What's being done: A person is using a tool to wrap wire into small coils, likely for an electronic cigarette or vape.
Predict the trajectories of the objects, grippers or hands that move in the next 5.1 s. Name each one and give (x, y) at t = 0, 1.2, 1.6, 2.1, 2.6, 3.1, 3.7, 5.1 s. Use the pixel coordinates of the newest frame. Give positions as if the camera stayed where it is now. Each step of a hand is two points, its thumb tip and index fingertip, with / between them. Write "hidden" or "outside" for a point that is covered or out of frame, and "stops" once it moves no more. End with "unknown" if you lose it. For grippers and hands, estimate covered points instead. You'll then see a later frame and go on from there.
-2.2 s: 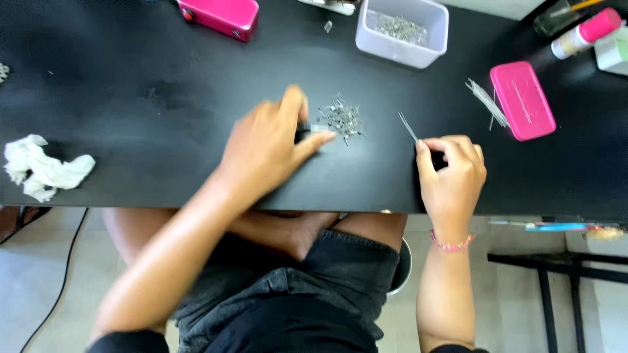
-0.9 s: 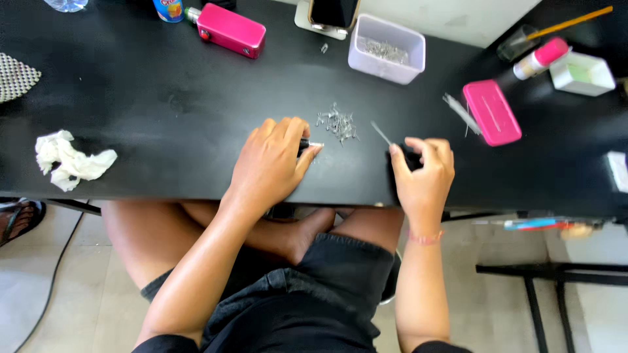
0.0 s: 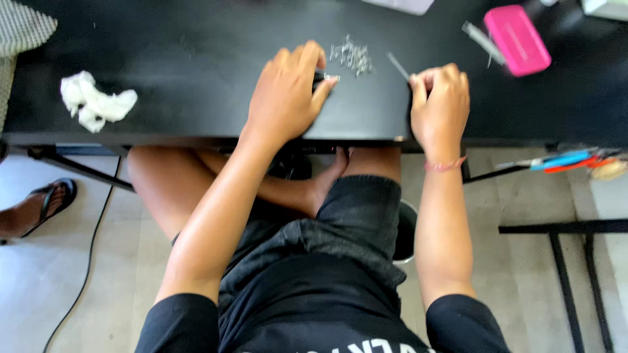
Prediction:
black coiling jig with metal rod: (319, 76) (356, 111) (364, 141) (366, 146) (360, 123) (372, 132) (372, 135) hidden
black coiling jig cap: hidden (422, 166) (410, 172) (414, 163) (417, 155) (420, 147) (404, 154) (410, 153)
thin silver wire piece: hidden (417, 129) (402, 166) (395, 166) (388, 96) (391, 105) (385, 107) hidden
left hand: (334, 82)/(318, 70) (361, 118)/(358, 108) (353, 129)/(357, 135) (363, 147)/(369, 144) (362, 124)/(377, 112) (380, 138)/(386, 125) (377, 137)/(384, 133) (367, 108)/(379, 116)
right hand: (416, 77)/(419, 88) (443, 142)/(441, 147) (427, 166)/(421, 161) (424, 187)/(417, 184) (421, 120)/(421, 133) (427, 146)/(423, 143) (397, 162)/(421, 144) (396, 156)/(409, 145)

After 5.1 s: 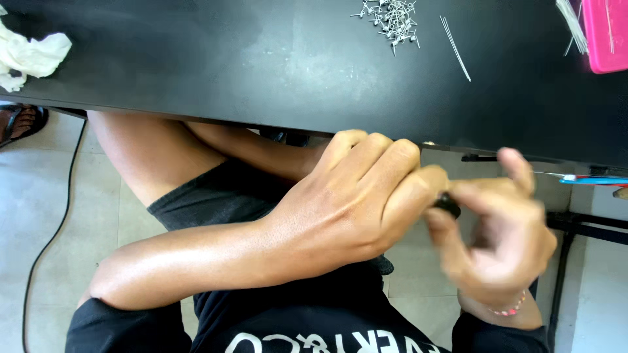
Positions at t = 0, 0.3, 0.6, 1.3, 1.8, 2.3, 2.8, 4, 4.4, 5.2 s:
black coiling jig with metal rod: hidden (392, 179) (391, 175) (391, 180) (394, 180) (379, 177) (389, 182) (390, 180) hidden hidden
black coiling jig cap: (446, 204) hidden hidden hidden hidden (461, 216) (459, 228) (451, 233) (456, 225) (493, 77)
left hand: (407, 169)/(422, 180) (412, 177)/(427, 200) (427, 183)/(421, 193) (423, 188)/(416, 218) (441, 185)/(450, 199) (421, 186)/(435, 194) (410, 181)/(407, 210) (428, 187)/(449, 192) (450, 261)/(452, 203) (395, 44)/outside
right hand: (426, 206)/(445, 189) (479, 196)/(450, 176) (446, 214)/(446, 156) (490, 209)/(472, 162) (474, 224)/(458, 154) (441, 219)/(455, 193) (437, 224)/(450, 185) (477, 212)/(452, 164) (471, 205)/(455, 164) (471, 60)/(473, 72)

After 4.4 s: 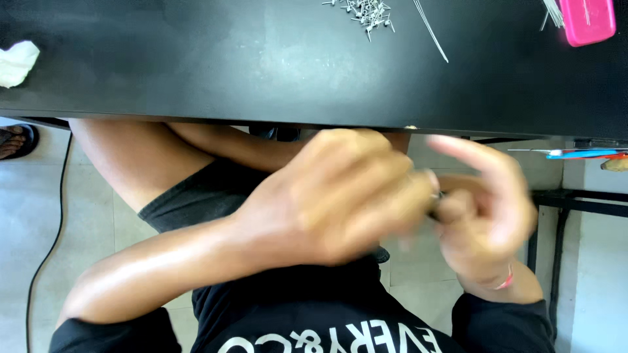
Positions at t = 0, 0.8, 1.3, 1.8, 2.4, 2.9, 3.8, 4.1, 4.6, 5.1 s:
black coiling jig with metal rod: hidden hidden (393, 30) (381, 117) (398, 243) (389, 228) (395, 189) (389, 184) (400, 189) (375, 158)
black coiling jig cap: (437, 206) (469, 59) (461, 143) hidden hidden hidden (457, 195) (450, 189) (437, 195) (426, 174)
thin silver wire piece: hidden hidden (418, 106) (420, 157) (436, 239) (434, 246) (439, 141) (426, 138) (427, 132) (427, 127)
left hand: (427, 240)/(424, 183) (369, 32)/outside (405, 82)/(398, 85) (402, 161)/(409, 122) (389, 225)/(387, 211) (404, 260)/(437, 229) (410, 204)/(423, 179) (402, 198)/(412, 173) (404, 183)/(403, 191) (368, 139)/(380, 159)
right hand: (448, 185)/(433, 147) (446, 44)/(449, 55) (438, 116)/(435, 124) (459, 185)/(448, 176) (469, 248)/(466, 242) (454, 250)/(456, 236) (483, 196)/(473, 185) (448, 203)/(457, 187) (449, 187)/(448, 199) (415, 191)/(427, 155)

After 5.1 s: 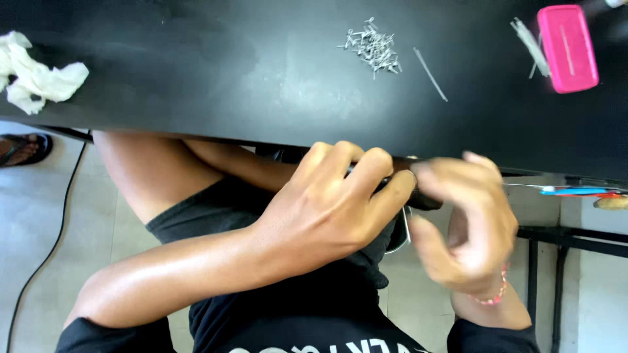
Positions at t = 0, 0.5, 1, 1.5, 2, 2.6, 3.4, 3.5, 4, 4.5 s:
black coiling jig with metal rod: (381, 182) (378, 185) (375, 188) (384, 191) (375, 191) (379, 194) (370, 188) (368, 187) (364, 180) (359, 174)
black coiling jig cap: (425, 200) (420, 204) (445, 228) (425, 209) (429, 217) (434, 229) (442, 232) (428, 238) (425, 212) hidden
left hand: (375, 166)/(385, 183) (380, 173)/(401, 173) (398, 187)/(394, 209) (370, 171)/(382, 197) (394, 193)/(406, 213) (397, 184)/(398, 205) (393, 188)/(388, 212) (424, 207)/(408, 205) (378, 173)/(392, 180) (381, 169)/(400, 193)
right hand: (415, 214)/(426, 183) (410, 207)/(435, 195) (430, 232)/(435, 193) (405, 223)/(423, 217) (459, 215)/(434, 201) (464, 252)/(422, 174) (422, 233)/(432, 191) (444, 232)/(421, 168) (411, 216)/(425, 196) (440, 205)/(419, 194)

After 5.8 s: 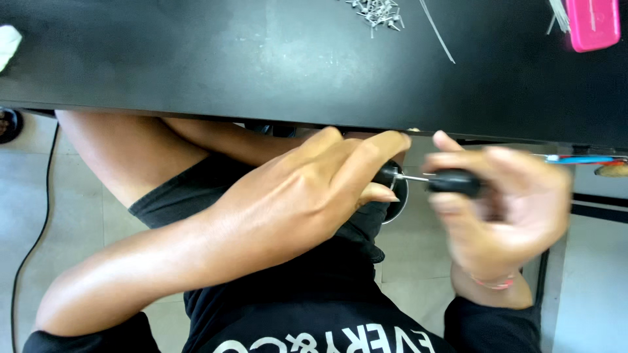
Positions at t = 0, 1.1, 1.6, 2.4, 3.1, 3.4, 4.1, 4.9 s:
black coiling jig with metal rod: (386, 175) hidden (371, 24) (411, 121) (431, 247) (428, 242) (436, 236) (412, 188)
black coiling jig cap: (454, 182) hidden hidden hidden hidden hidden hidden (467, 193)
thin silver wire piece: hidden hidden (437, 22) (455, 156) (449, 245) (452, 247) (453, 220) (450, 144)
left hand: (390, 201)/(404, 138) (374, 42)/(386, 45) (370, 39)/(391, 11) (437, 163)/(448, 119) (422, 230)/(416, 211) (426, 220)/(416, 209) (437, 252)/(476, 250) (425, 203)/(436, 176)
right hand: (442, 192)/(498, 150) (470, 58)/(476, 40) (455, 40)/(464, 53) (505, 186)/(492, 187) (467, 257)/(473, 254) (464, 253)/(467, 251) (464, 238)/(459, 231) (474, 203)/(469, 192)

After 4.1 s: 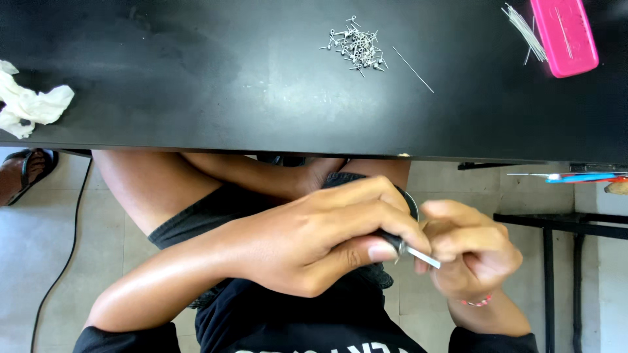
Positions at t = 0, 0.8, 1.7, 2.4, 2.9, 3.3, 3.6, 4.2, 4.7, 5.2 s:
black coiling jig with metal rod: (391, 240) (381, 205) (361, 187) (364, 191) (365, 193) (364, 191) (351, 185) (357, 194) (351, 187) (355, 191)
black coiling jig cap: hidden (440, 209) (421, 217) (413, 214) (439, 231) (426, 224) (427, 227) (429, 241) (429, 230) (423, 239)
thin silver wire piece: (422, 231) (409, 166) (398, 253) hidden hidden hidden hidden hidden hidden hidden
left hand: (387, 252)/(426, 252) (392, 216)/(400, 193) (378, 185)/(380, 204) (365, 180)/(394, 184) (388, 190)/(383, 215) (365, 179)/(378, 202) (375, 189)/(379, 214) (384, 192)/(385, 217) (373, 189)/(378, 217) (392, 200)/(394, 205)
right hand: (442, 251)/(440, 246) (445, 218)/(442, 208) (434, 204)/(417, 219) (409, 219)/(426, 210) (420, 237)/(429, 194) (419, 233)/(423, 193) (439, 224)/(456, 183) (447, 239)/(416, 182) (447, 216)/(453, 182) (440, 222)/(405, 172)

